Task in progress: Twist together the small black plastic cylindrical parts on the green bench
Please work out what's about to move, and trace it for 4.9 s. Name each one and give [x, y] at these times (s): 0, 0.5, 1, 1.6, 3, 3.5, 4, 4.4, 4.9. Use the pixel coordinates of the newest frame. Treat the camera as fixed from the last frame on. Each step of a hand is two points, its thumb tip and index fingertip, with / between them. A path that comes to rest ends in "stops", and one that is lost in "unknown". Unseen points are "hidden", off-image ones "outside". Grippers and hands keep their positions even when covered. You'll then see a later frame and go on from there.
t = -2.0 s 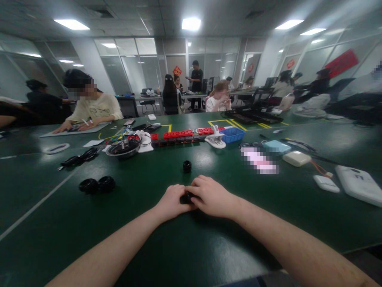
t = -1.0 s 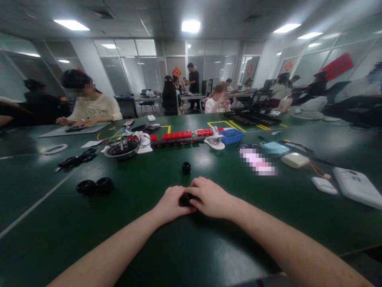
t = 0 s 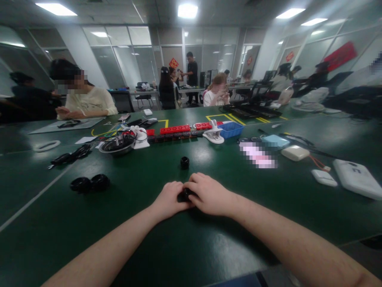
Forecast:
right hand: [190, 197]/[185, 191] [189, 198]/[184, 190] [191, 199]/[182, 198] [195, 194]/[197, 200] [183, 202]/[187, 178] [184, 198]/[190, 188] [187, 197]/[189, 189] stops

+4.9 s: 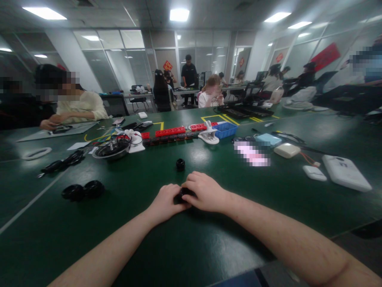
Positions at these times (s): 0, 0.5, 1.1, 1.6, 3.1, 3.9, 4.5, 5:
right hand: [184, 198]/[183, 190] [187, 195]/[182, 196] [189, 196]/[184, 202] [187, 193]/[191, 193] [182, 199]/[180, 192] [185, 197]/[178, 189] [184, 198]/[180, 191] [186, 199]/[180, 194]

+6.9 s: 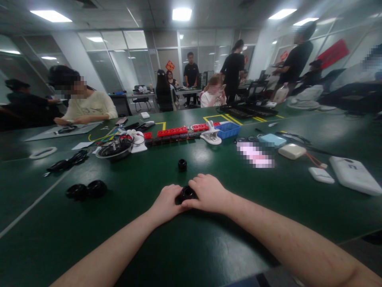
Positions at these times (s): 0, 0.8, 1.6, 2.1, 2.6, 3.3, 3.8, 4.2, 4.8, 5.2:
right hand: [181, 205]/[194, 191] [181, 203]/[186, 188] [184, 199]/[186, 191] [184, 200]/[185, 190] [184, 199]/[185, 190] [188, 199]/[182, 193] [192, 202]/[179, 199] [190, 204]/[185, 212] [196, 198]/[198, 202] [185, 197]/[197, 192]

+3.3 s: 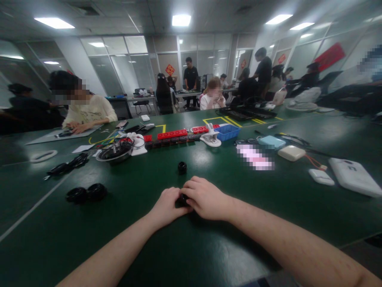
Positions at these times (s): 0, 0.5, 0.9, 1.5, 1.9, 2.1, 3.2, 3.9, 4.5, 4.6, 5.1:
left hand: [191, 208]/[185, 202] [192, 209]/[187, 201] [190, 208]/[183, 207] [192, 207]/[184, 204] [192, 207]/[184, 204] [193, 206]/[183, 204] [193, 214]/[185, 207] [193, 216]/[187, 204] [194, 211]/[185, 204] stops
right hand: [188, 202]/[182, 196] [192, 205]/[179, 202] [190, 207]/[185, 215] [196, 201]/[198, 205] [184, 201]/[197, 195] [182, 205]/[195, 194] [182, 218]/[189, 198] [186, 210]/[187, 198] [185, 208]/[186, 195] [185, 208]/[186, 195] [186, 205]/[185, 194]

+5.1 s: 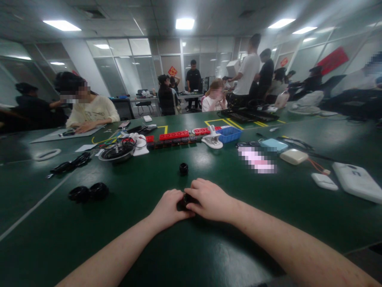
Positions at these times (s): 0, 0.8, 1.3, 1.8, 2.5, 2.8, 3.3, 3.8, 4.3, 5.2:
right hand: [188, 206]/[187, 196] [194, 207]/[182, 201] [192, 210]/[188, 219] [197, 201]/[199, 206] [182, 210]/[197, 199] [180, 212]/[197, 197] [182, 210]/[193, 200] [183, 210]/[188, 201] stops

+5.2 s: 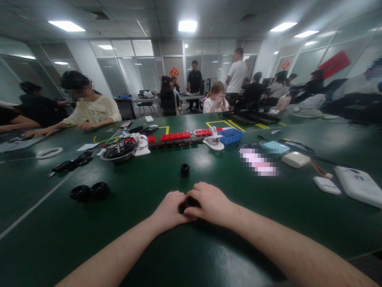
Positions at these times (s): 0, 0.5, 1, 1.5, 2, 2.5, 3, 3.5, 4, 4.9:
right hand: [186, 212]/[189, 200] [186, 212]/[188, 198] [192, 210]/[182, 204] [198, 209]/[188, 215] [194, 204]/[198, 208] [184, 214]/[192, 198] [184, 220]/[188, 195] [187, 217]/[190, 200] [188, 209]/[191, 201] [189, 210]/[191, 201]

